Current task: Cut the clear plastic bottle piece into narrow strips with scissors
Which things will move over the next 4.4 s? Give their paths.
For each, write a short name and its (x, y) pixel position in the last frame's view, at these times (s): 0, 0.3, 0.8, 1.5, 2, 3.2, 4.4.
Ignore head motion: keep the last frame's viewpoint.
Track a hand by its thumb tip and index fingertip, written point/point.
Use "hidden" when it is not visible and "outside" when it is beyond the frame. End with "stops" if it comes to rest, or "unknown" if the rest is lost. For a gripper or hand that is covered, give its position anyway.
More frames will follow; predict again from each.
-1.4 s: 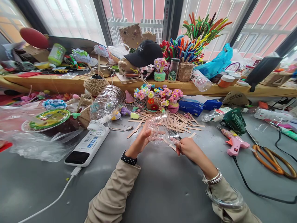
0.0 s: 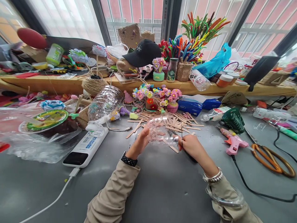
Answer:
clear plastic bottle piece: (160, 130) (147, 120) (152, 122) (154, 128) (156, 129) (156, 128) (158, 128)
small metal scissors: (182, 137) (183, 135) (181, 134) (179, 134) stops
left hand: (150, 127)/(158, 118) (132, 117)/(152, 117) (140, 123)/(151, 114) (144, 130)/(153, 115) (145, 132)/(153, 115) (143, 124)/(155, 117) (143, 123)/(157, 119)
right hand: (175, 136)/(179, 152) (171, 135)/(173, 148) (169, 137)/(172, 143) (172, 135)/(175, 144) (173, 139)/(177, 145) (172, 137)/(176, 148) (172, 139)/(178, 149)

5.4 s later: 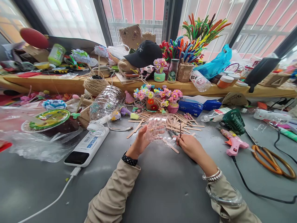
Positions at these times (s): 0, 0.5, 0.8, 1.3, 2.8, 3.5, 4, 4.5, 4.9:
clear plastic bottle piece: (160, 130) (162, 126) (162, 129) (156, 125) (151, 124) (157, 127) stops
small metal scissors: (180, 134) (194, 127) (195, 134) (199, 132) (180, 129) (172, 138) (170, 139) stops
left hand: (147, 124)/(159, 120) (162, 138)/(151, 114) (165, 143)/(153, 114) (156, 131)/(146, 112) (136, 121)/(154, 115) (152, 128)/(149, 114) (154, 128)/(147, 115) stops
right hand: (175, 136)/(178, 146) (186, 126)/(175, 133) (179, 131)/(177, 135) (188, 130)/(179, 137) (173, 132)/(174, 140) (168, 147)/(175, 154) (165, 147)/(171, 156) (166, 144)/(172, 155) (166, 142)/(173, 155)

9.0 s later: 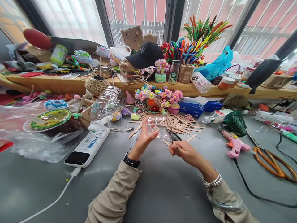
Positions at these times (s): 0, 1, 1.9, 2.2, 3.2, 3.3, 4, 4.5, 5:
left hand: (158, 130)/(150, 116) (158, 131)/(150, 115) (158, 130)/(149, 116) (157, 130)/(149, 116) (160, 137)/(146, 115) (159, 137)/(146, 114) (161, 138)/(146, 114) (160, 135)/(146, 115) (161, 136)/(148, 115)
right hand: (171, 144)/(173, 157) (173, 144)/(173, 157) (170, 141)/(174, 156) (170, 142)/(173, 156) (180, 147)/(182, 162) (180, 146)/(180, 162) (179, 147)/(182, 162) (175, 144)/(178, 158) (176, 145)/(177, 157)

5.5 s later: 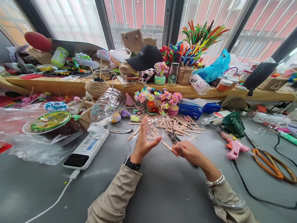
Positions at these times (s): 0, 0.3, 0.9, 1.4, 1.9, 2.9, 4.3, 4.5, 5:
clear plastic bottle piece: (157, 130) (157, 129) (147, 126) (153, 130) (154, 131) (156, 131) stops
small metal scissors: (175, 139) (175, 138) (181, 133) (175, 137) (173, 137) (174, 136) stops
left hand: (160, 137)/(148, 116) (160, 136)/(147, 116) (138, 125)/(149, 115) (143, 131)/(149, 115) (145, 133)/(149, 116) (147, 134)/(152, 118) (147, 132)/(153, 117) (148, 131)/(153, 117) (148, 132)/(154, 119)
right hand: (174, 144)/(178, 157) (173, 143)/(178, 156) (180, 138)/(180, 151) (169, 142)/(180, 151) (169, 143)/(177, 153) (173, 141)/(176, 150) stops

